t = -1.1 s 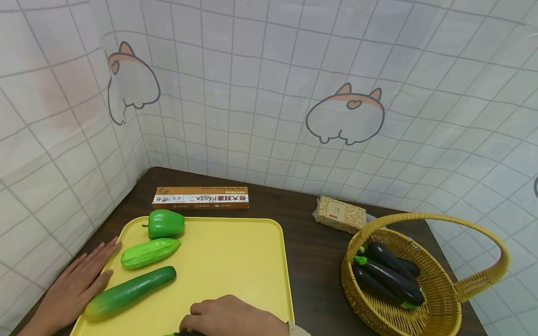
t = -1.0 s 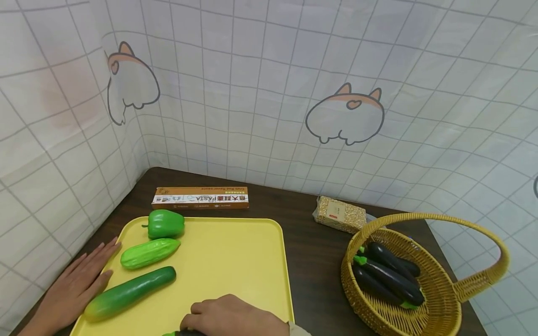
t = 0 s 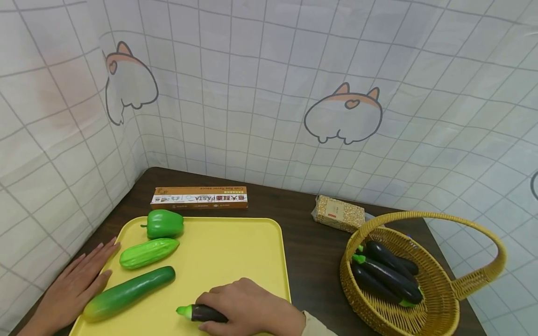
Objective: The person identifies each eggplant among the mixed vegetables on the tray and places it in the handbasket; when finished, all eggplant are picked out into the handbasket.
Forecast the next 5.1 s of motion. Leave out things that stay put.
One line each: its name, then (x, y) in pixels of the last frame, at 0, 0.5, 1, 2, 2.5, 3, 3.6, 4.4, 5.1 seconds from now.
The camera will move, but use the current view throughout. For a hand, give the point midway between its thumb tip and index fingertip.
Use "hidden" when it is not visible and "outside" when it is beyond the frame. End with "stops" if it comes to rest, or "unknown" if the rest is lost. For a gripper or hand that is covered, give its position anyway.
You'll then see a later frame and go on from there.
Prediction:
dark purple eggplant with green stem: (214, 315) (230, 301) (259, 278) (308, 257) (342, 257) (364, 263) (385, 270) (384, 270) (382, 276)
right hand: (201, 312) (216, 298) (245, 274) (291, 251) (323, 251) (346, 255) (367, 258) (367, 258) (363, 265)

